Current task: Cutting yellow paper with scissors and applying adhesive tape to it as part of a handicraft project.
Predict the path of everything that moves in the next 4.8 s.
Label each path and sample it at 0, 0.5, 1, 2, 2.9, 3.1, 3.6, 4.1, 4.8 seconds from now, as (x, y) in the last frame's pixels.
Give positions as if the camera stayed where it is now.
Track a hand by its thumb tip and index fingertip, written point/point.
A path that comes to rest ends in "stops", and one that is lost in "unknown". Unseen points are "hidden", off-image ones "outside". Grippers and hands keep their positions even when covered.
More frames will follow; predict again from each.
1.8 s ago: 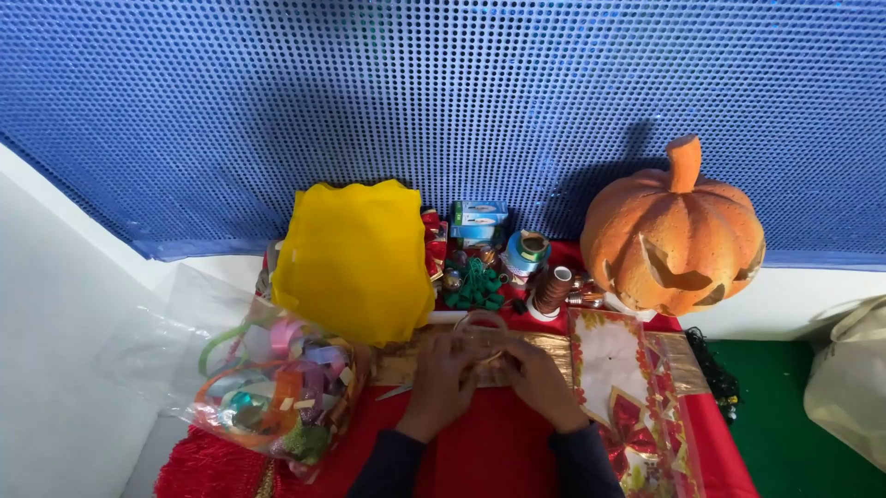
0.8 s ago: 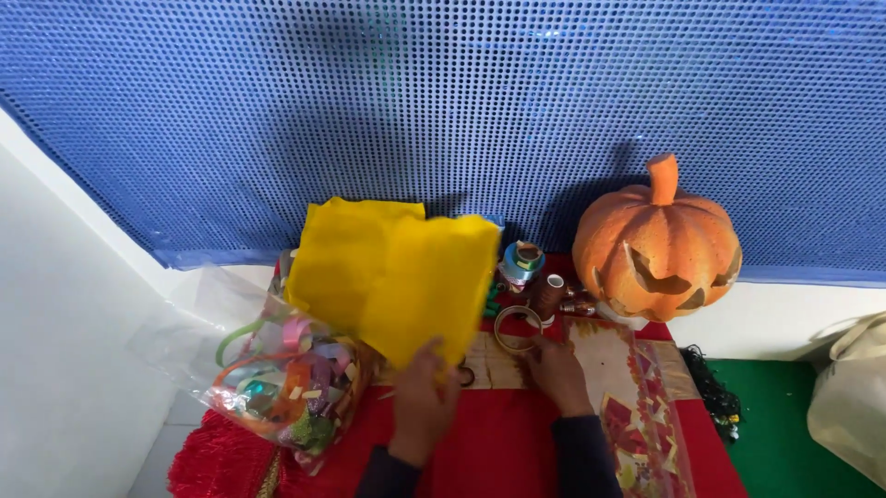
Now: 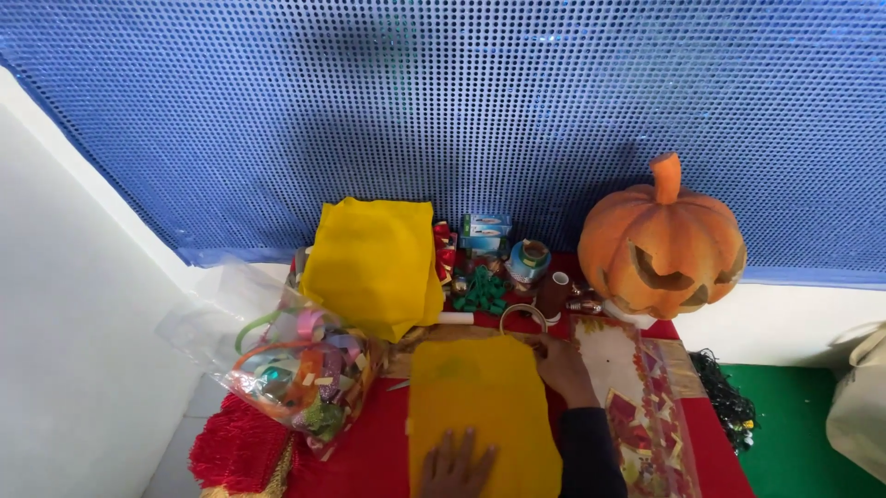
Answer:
yellow sheet: (480, 419) (416, 458) (434, 446) (452, 410) (469, 412) stops
black and orange scissors: (403, 385) (403, 385) (475, 373) hidden hidden hidden hidden hidden hidden
white tube: (450, 318) (450, 318) (450, 318) (446, 316) (472, 332) (476, 355) (484, 370) (488, 370) (478, 414)
left hand: (485, 466)/(492, 441) (458, 481)/(444, 456) (451, 464)/(459, 441) (514, 440)/(493, 389) (516, 441)/(495, 391) (516, 440)/(491, 389) (474, 431)/(460, 398) (437, 463)/(421, 418) (438, 459)/(416, 415)
right hand: (524, 353)/(524, 341) (484, 365)/(481, 351) (495, 367)/(492, 354) (454, 321)/(450, 301) (511, 341)/(508, 330) (521, 376)/(513, 362) (519, 395)/(515, 387) (524, 398)/(522, 385) (521, 435)/(514, 412)

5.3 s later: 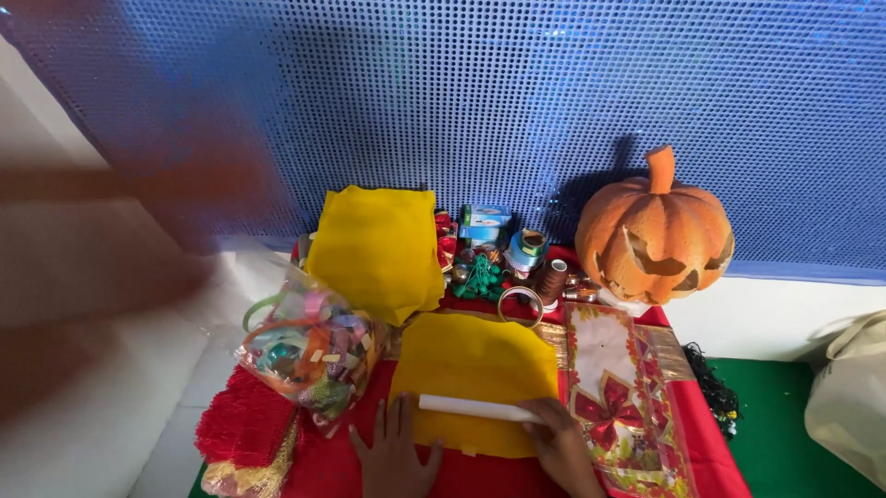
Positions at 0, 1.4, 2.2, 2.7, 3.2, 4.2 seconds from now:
left hand: (440, 434)/(406, 393) (444, 437)/(415, 391) (443, 435)/(412, 390) (442, 440)/(424, 395) (440, 441)/(426, 398) (459, 440)/(434, 387)

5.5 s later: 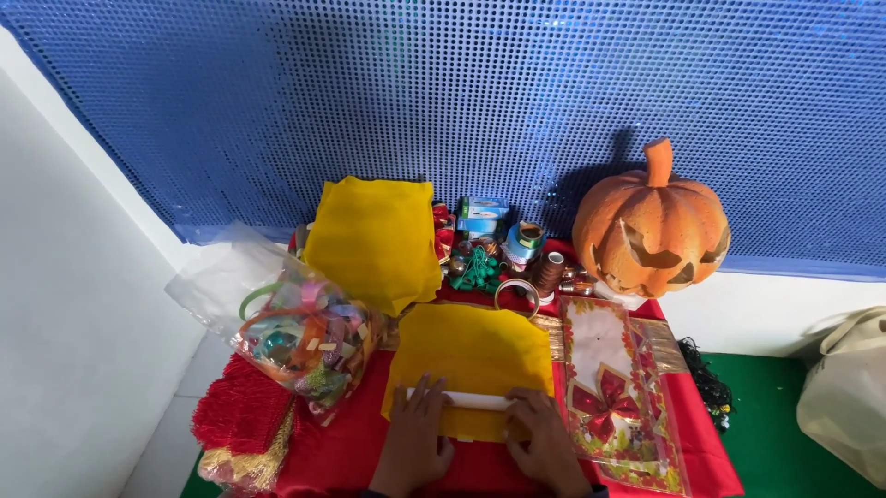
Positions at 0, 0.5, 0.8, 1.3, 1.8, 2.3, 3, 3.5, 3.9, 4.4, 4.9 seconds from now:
yellow sheet: (471, 371) (472, 369) (474, 367) (472, 361) (475, 346) (479, 351) (475, 348) stops
white tube: (465, 400) (464, 398) (470, 396) (471, 393) (479, 370) (487, 381) (491, 384) (481, 387) (479, 387) stops
left hand: (451, 437)/(450, 396) (457, 433)/(451, 416) (460, 424)/(456, 406) (452, 398)/(462, 384) (458, 374)/(465, 364) (457, 385)/(471, 373) (468, 409)/(477, 378) (458, 401)/(466, 366) (446, 412)/(455, 380) (442, 406)/(449, 386) (442, 388)/(447, 378)
right hand: (505, 429)/(507, 422) (490, 440)/(498, 419) (493, 435)/(499, 421) (499, 420)/(498, 403) (506, 364)/(506, 368) (553, 354)/(563, 329) (566, 345)/(571, 331) (521, 399)/(503, 382) (515, 398)/(502, 382) (516, 394)/(502, 381) (503, 396)/(503, 379)

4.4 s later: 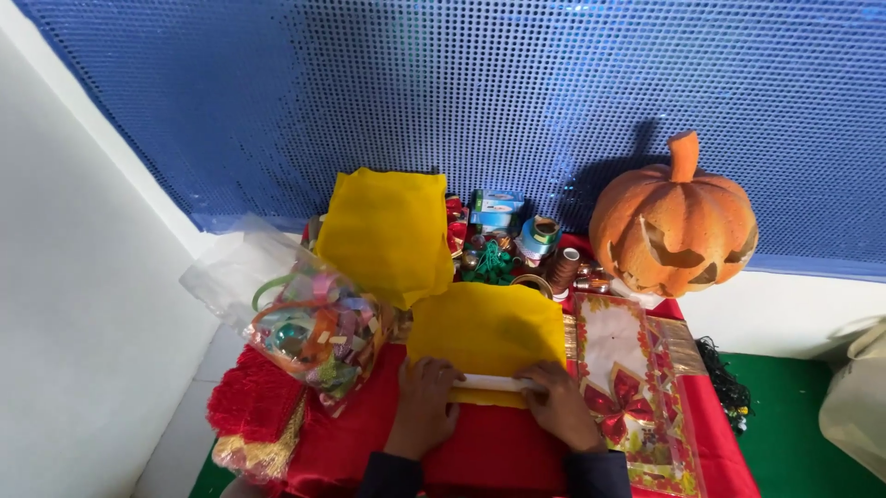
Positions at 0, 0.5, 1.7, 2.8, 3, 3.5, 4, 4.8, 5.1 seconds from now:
left hand: (453, 400)/(460, 381) (453, 383)/(457, 372) (429, 374)/(426, 373) (430, 378)/(432, 374) (430, 377)/(431, 378) (430, 377)/(431, 377) (431, 374)/(430, 376) (433, 375)/(436, 374) (435, 375)/(437, 374)
right hand: (528, 391)/(513, 378) (514, 393)/(515, 375) (527, 386)/(526, 375) (530, 382)/(532, 379) (531, 382)/(533, 379) (530, 380)/(533, 380) (531, 383)/(534, 385) (535, 384)/(530, 371) (509, 392)/(506, 381)

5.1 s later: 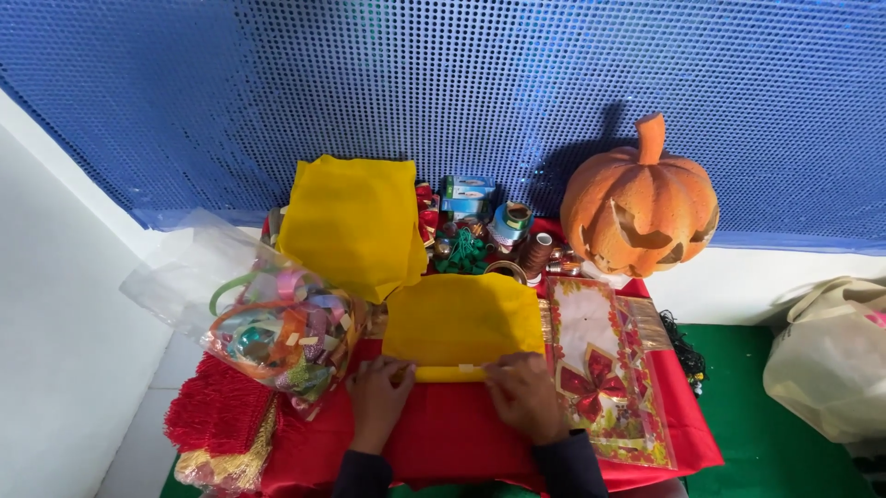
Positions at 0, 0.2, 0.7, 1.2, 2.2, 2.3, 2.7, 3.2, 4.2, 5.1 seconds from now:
yellow sheet: (464, 329) (464, 329) (465, 329) (465, 329) (467, 328) (467, 328) (465, 334) (464, 351) (448, 388) (449, 389)
black and orange scissors: hidden hidden hidden hidden hidden hidden hidden hidden (493, 321) (576, 339)
left hand: (413, 367)/(414, 365) (414, 367)/(412, 369) (413, 367)/(413, 367) (412, 366)/(411, 366) (450, 377)/(452, 377) (451, 377)/(454, 375) (453, 378)/(453, 387) (452, 396)/(449, 398) (442, 439)/(441, 432) (441, 433)/(440, 431)
right hand: (489, 380)/(485, 369) (467, 389)/(463, 376) (469, 382)/(464, 369) (465, 380)/(464, 367) (470, 379)/(468, 367) (473, 378)/(468, 367) (474, 379)/(466, 370) (472, 392)/(465, 391) (524, 324)/(509, 313) (473, 337)/(476, 320)

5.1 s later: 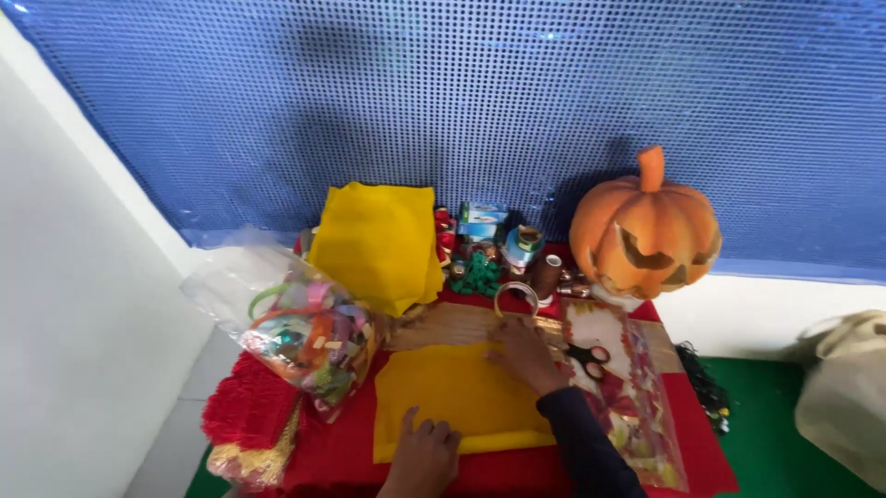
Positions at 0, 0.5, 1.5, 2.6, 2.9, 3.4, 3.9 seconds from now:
yellow sheet: (462, 403) (485, 358) stops
left hand: (454, 444)/(453, 443) (472, 399)/(475, 400) (470, 402)/(477, 398) (477, 435)/(476, 399) (504, 449)/(484, 394) (504, 443)/(484, 390) (512, 438)/(481, 387)
right hand: (486, 353)/(489, 338) (528, 305)/(527, 306) (499, 411)/(497, 403) (500, 406)/(495, 399) (500, 401)/(492, 392) (512, 401)/(496, 391) (516, 406)/(511, 393)

